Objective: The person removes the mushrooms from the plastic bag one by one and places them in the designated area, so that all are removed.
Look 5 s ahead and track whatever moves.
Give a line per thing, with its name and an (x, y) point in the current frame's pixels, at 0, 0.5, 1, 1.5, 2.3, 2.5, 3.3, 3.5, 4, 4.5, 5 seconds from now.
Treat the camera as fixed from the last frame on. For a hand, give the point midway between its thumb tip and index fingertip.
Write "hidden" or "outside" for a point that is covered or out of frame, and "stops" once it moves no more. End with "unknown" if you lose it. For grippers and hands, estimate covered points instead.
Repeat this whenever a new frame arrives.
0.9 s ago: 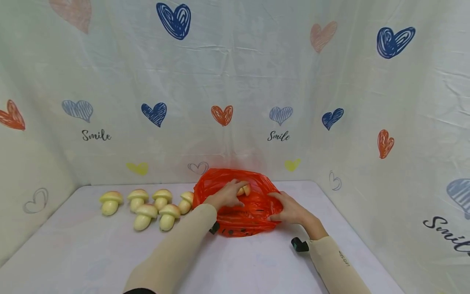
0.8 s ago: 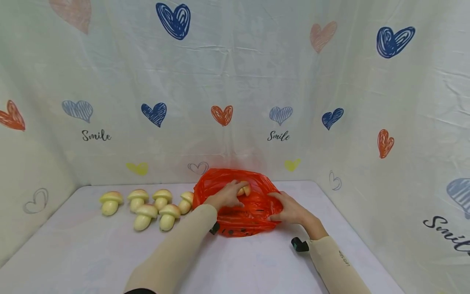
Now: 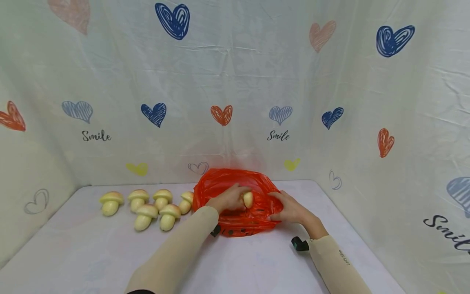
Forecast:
cream toy mushroom: (247, 198) (249, 200) (249, 200) (250, 198) (235, 202) (228, 205) (181, 212) (167, 214) (136, 213) (117, 214) (117, 217)
left hand: (247, 200) (251, 201) (250, 202) (251, 200) (238, 203) (230, 206) (181, 215) (166, 215) (134, 214) (115, 215) (115, 219)

